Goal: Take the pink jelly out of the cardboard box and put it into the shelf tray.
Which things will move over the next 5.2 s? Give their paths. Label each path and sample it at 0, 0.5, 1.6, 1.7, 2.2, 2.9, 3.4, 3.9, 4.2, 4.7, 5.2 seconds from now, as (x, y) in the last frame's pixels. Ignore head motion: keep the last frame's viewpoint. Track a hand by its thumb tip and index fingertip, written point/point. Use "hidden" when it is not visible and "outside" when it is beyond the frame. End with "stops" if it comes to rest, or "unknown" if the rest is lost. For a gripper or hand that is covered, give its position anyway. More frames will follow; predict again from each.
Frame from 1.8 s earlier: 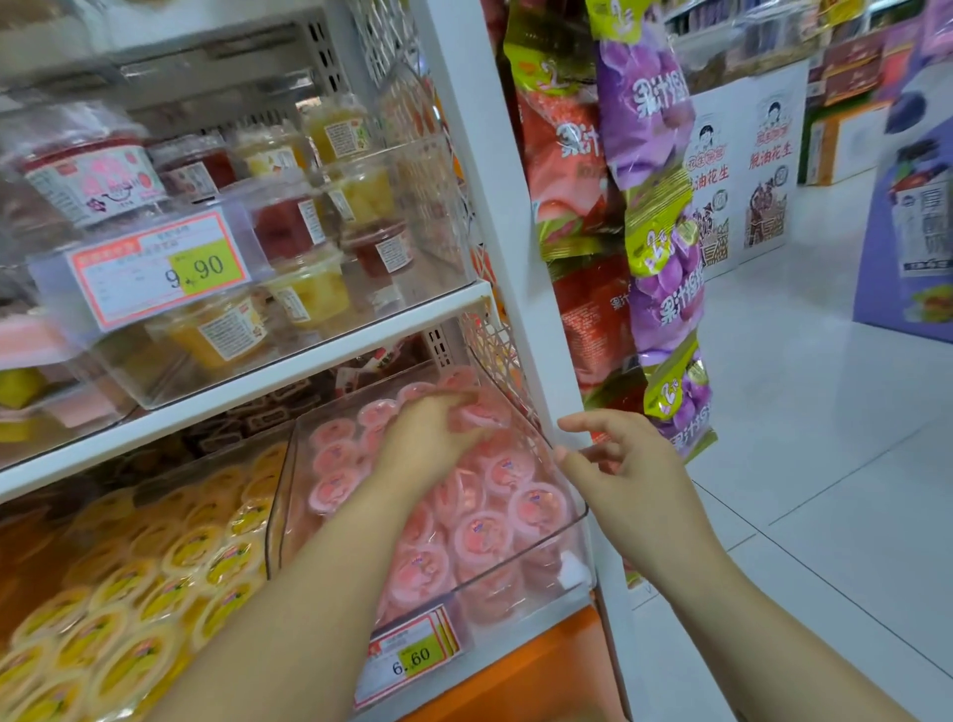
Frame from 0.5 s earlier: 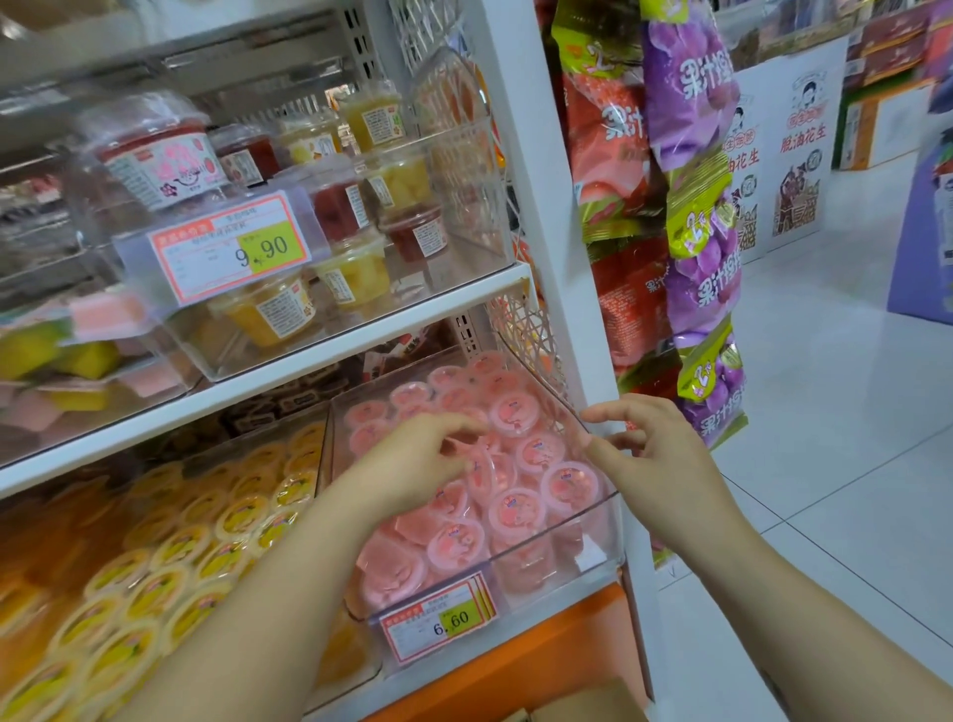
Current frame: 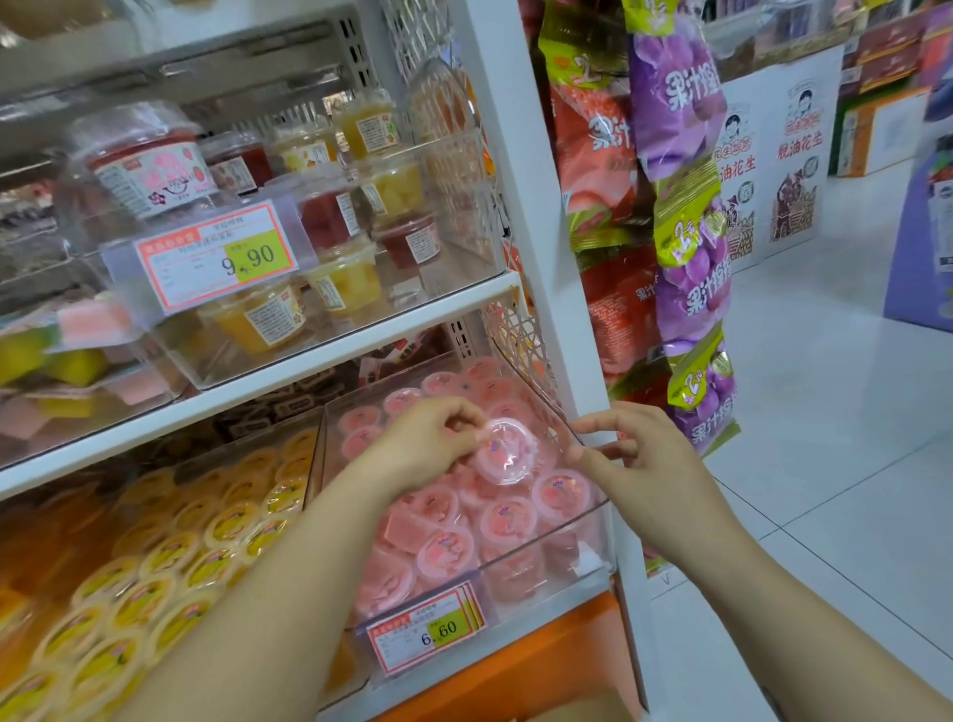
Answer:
pink jelly cup: (505, 450) (526, 442) stops
pink jelly cup: hidden hidden (434, 508) (434, 508) (417, 508) (473, 463) stops
pink jelly cup: hidden hidden (374, 579) (374, 579) (374, 579) (372, 575) (370, 572) (400, 508) (403, 519) (415, 475) (417, 489)
left hand: (485, 434)/(487, 429) (509, 428)/(518, 407) (422, 488)/(426, 468) (424, 493)/(424, 469) (402, 477)/(419, 469) (448, 462)/(452, 451) (396, 574)/(383, 530) (423, 538)/(415, 465) (412, 513)/(407, 485) (392, 474)/(399, 478) (389, 500)/(410, 479)
right hand: (561, 446)/(566, 429) (564, 446)/(570, 428) (519, 492)/(502, 476) (499, 504)/(483, 488) (493, 499)/(471, 492) (539, 477)/(509, 444) (440, 538)/(413, 513) (418, 523)/(415, 514) (430, 516)/(436, 513) (537, 536)/(494, 495) (507, 500)/(467, 450)

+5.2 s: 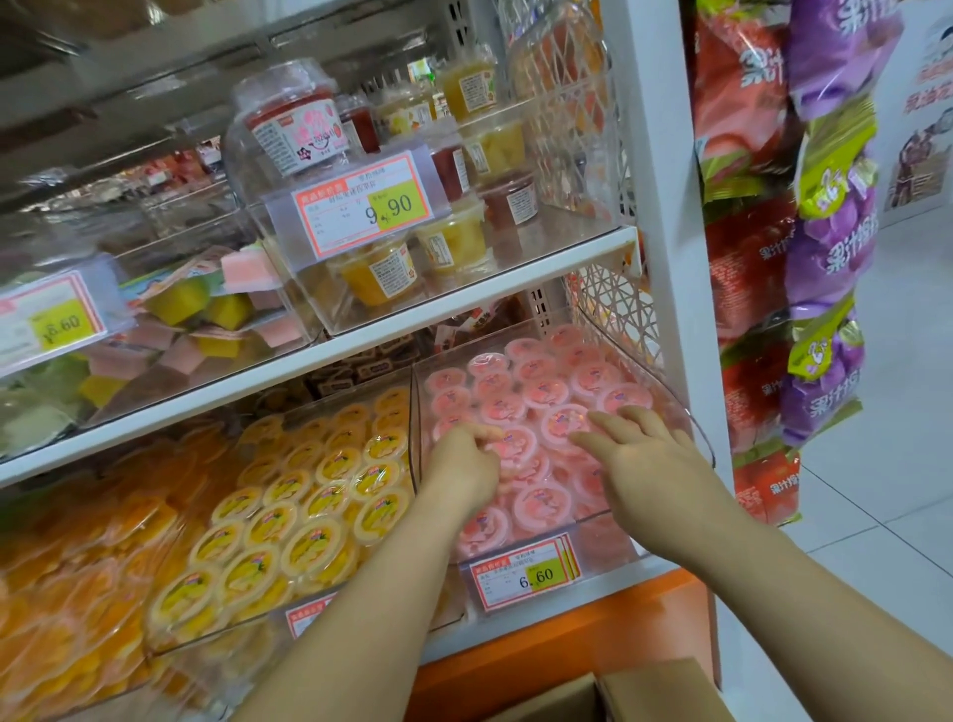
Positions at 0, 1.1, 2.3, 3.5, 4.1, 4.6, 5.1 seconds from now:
left hand: (483, 453)/(503, 435) (521, 445)/(514, 414) outside outside outside outside outside
right hand: (604, 460)/(562, 410) (641, 472)/(606, 427) outside outside outside outside outside

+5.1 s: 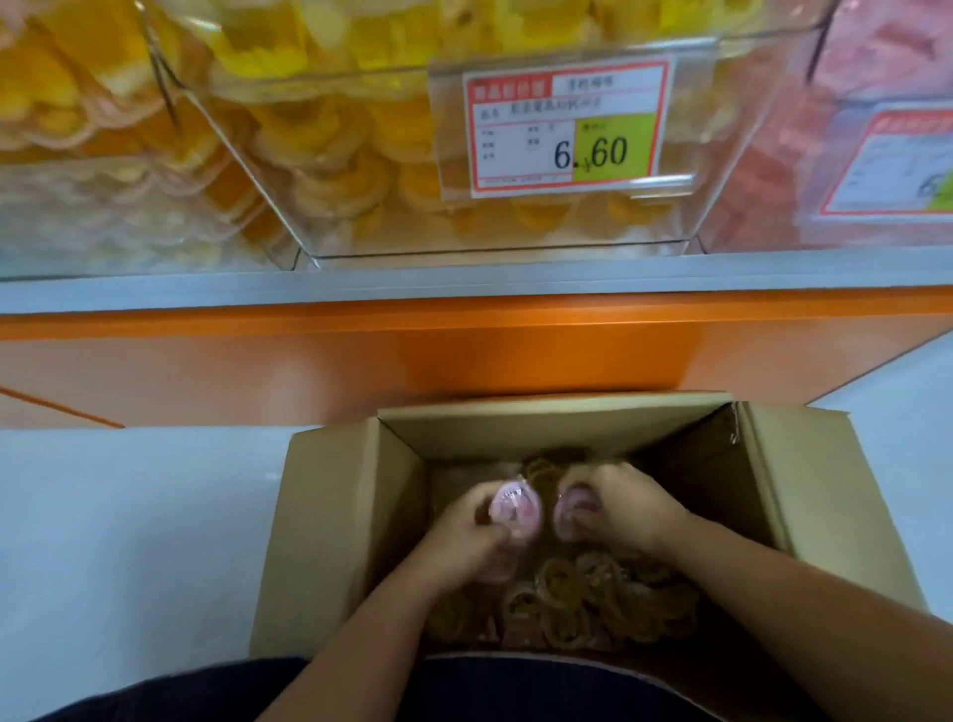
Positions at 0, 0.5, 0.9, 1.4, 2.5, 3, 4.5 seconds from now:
handful of pink jelly cups: (511, 517) (681, 442) hidden hidden outside hidden hidden
handful of pink jelly cups: (575, 511) (814, 479) hidden outside outside hidden hidden
left hand: (520, 527)/(527, 486) (673, 454)/(715, 357) unknown
right hand: (568, 513)/(556, 501) (775, 452)/(787, 458) unknown

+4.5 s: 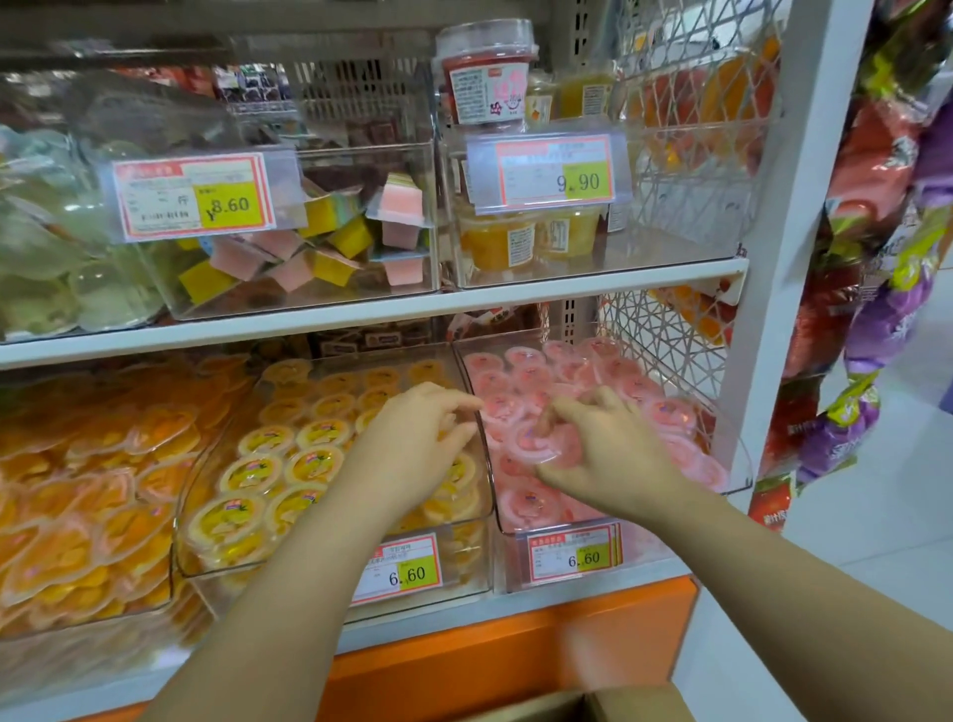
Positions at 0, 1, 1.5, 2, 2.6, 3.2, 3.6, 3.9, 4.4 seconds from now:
pink jelly cup: (535, 441) (514, 442) stops
pink jelly cup: hidden (580, 372) (560, 383) (556, 425) (533, 491) stops
pink jelly cup: hidden hidden hidden hidden (672, 457) (672, 457) (675, 457) (661, 467) (597, 482)
left hand: (473, 419)/(490, 399) (484, 436)/(504, 407) (490, 427)/(508, 394) (525, 423)/(536, 399) (496, 468)/(510, 448) (545, 457)/(548, 431) (562, 488)/(557, 453) stops
right hand: (527, 463)/(536, 430) (582, 396)/(583, 356) (575, 396)/(581, 396) (593, 429)/(584, 404) (549, 484)/(548, 479) (659, 459)/(678, 423) (646, 462)/(674, 425) (661, 443)/(675, 436) (597, 469)/(608, 446)

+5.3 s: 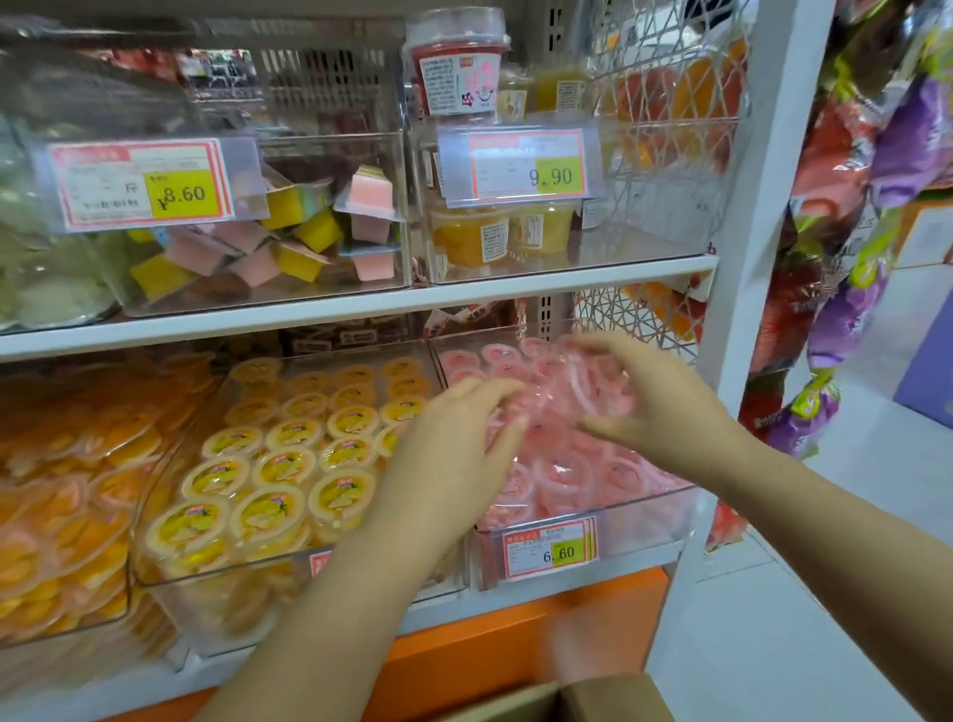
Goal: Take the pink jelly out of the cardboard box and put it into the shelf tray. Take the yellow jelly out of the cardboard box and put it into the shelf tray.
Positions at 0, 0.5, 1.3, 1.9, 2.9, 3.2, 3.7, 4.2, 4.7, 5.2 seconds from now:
pink jelly cup: (573, 384) (624, 448) (572, 471) hidden hidden hidden hidden hidden hidden hidden
handful of yellow jelly cups: hidden hidden hidden outside outside outside outside outside (255, 531) (281, 423)
handful of yellow jelly cups: hidden hidden hidden outside outside outside outside outside (428, 499) (378, 447)
left hand: (526, 407)/(533, 372) (601, 449)/(607, 446) (576, 488)/(577, 436) outside outside outside outside outside (188, 607)/(250, 532) (208, 467)/(277, 399)
right hand: (565, 421)/(565, 337) (663, 463)/(676, 409) (631, 459)/(632, 428) outside outside outside outside outside (406, 585)/(346, 514) (378, 409)/(329, 418)

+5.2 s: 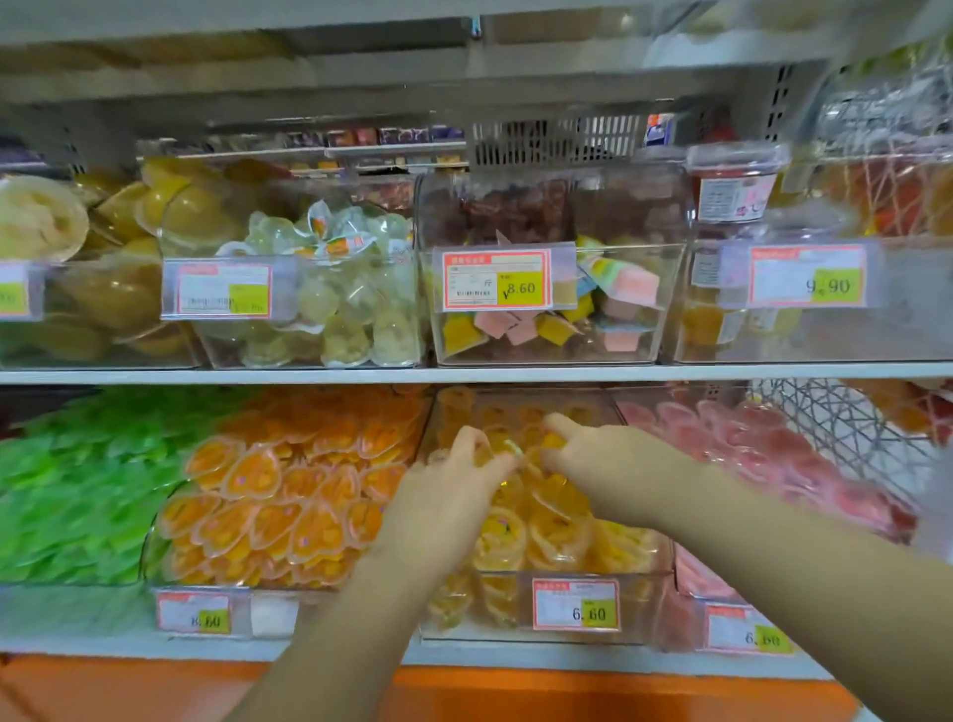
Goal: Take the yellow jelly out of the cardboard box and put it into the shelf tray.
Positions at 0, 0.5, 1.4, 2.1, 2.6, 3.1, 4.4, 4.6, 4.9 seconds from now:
handful of yellow jelly cups: (503, 454) (503, 467) hidden hidden (441, 486) stops
handful of yellow jelly cups: (557, 484) (550, 511) stops
yellow jelly cup: hidden hidden (626, 485) (560, 442) (518, 421) (491, 407) stops
yellow jelly cup: hidden hidden hidden hidden (517, 469) (517, 469) (529, 463) (544, 454) (547, 398)
left hand: (467, 485)/(518, 438) (503, 506)/(527, 464) (532, 496)/(520, 440) (496, 469)/(505, 450) unknown
right hand: (599, 461)/(549, 458) (579, 466)/(528, 449) (620, 499)/(611, 457) (579, 441)/(568, 438) unknown

